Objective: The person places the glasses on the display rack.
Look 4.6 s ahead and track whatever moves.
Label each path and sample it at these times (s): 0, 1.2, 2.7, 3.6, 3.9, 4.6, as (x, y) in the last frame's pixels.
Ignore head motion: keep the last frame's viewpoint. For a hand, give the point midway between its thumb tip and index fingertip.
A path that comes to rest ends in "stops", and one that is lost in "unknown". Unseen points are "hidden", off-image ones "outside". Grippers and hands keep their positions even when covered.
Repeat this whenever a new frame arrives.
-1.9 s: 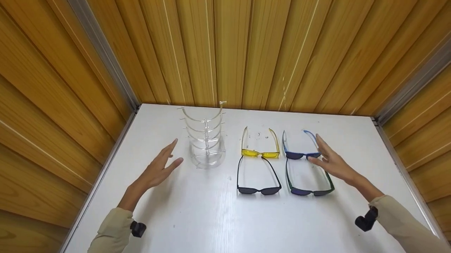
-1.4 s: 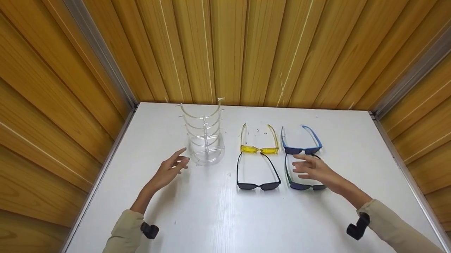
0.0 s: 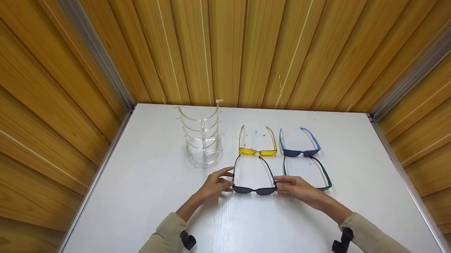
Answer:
black sunglasses: (254, 190) (235, 186) (211, 158) (205, 149) stops
left hand: (237, 177) (216, 176) (192, 154) (189, 147) stops
right hand: (279, 184) (258, 179) (233, 148) (226, 141) stops

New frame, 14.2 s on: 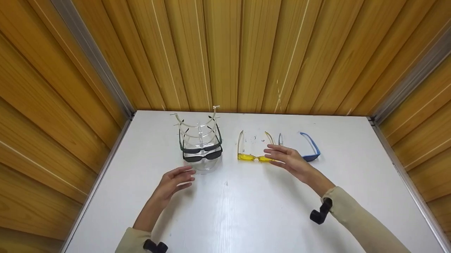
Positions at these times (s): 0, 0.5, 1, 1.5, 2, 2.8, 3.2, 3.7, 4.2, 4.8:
yellow glasses: (256, 158) (256, 158) (256, 158) (256, 158) (256, 158) (257, 170) (256, 173) (256, 174) (257, 176) (253, 181)
left hand: (195, 173) (212, 179) (222, 173) (234, 162) (239, 156) (239, 164) (239, 167) (240, 167) (241, 167) (234, 172)
right hand: (272, 153) (289, 165) (298, 168) (290, 168) (283, 164) (284, 170) (281, 172) (281, 172) (281, 173) (278, 176)

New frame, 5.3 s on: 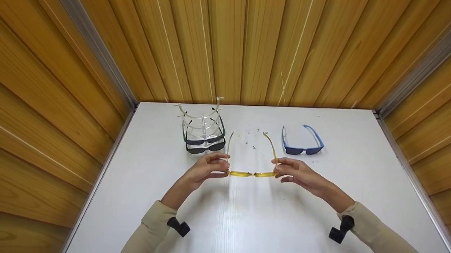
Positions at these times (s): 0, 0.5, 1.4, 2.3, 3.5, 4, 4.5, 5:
yellow glasses: (252, 174) (249, 174) (243, 173) (234, 172) (223, 171) (215, 162) (210, 150) (207, 138)
left hand: (232, 165) (229, 165) (222, 166) (212, 165) (200, 167) (193, 158) (189, 148) (185, 135)
right hand: (278, 168) (274, 166) (271, 162) (262, 162) (250, 159) (243, 152) (238, 141) (233, 131)

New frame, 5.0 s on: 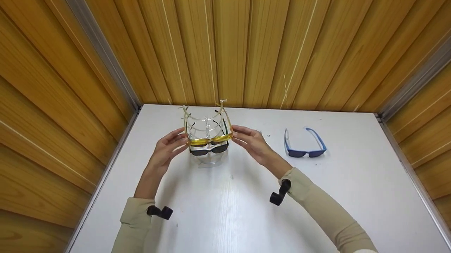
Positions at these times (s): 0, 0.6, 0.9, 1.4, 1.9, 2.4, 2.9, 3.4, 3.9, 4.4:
left hand: (189, 137) (187, 132) (188, 131) (188, 132) (181, 138) (188, 155) (207, 162) (223, 162) (241, 163) (254, 161)
right hand: (237, 133) (234, 128) (234, 128) (235, 129) (246, 133) (270, 144) (290, 151) (311, 155) (329, 158) (342, 160)

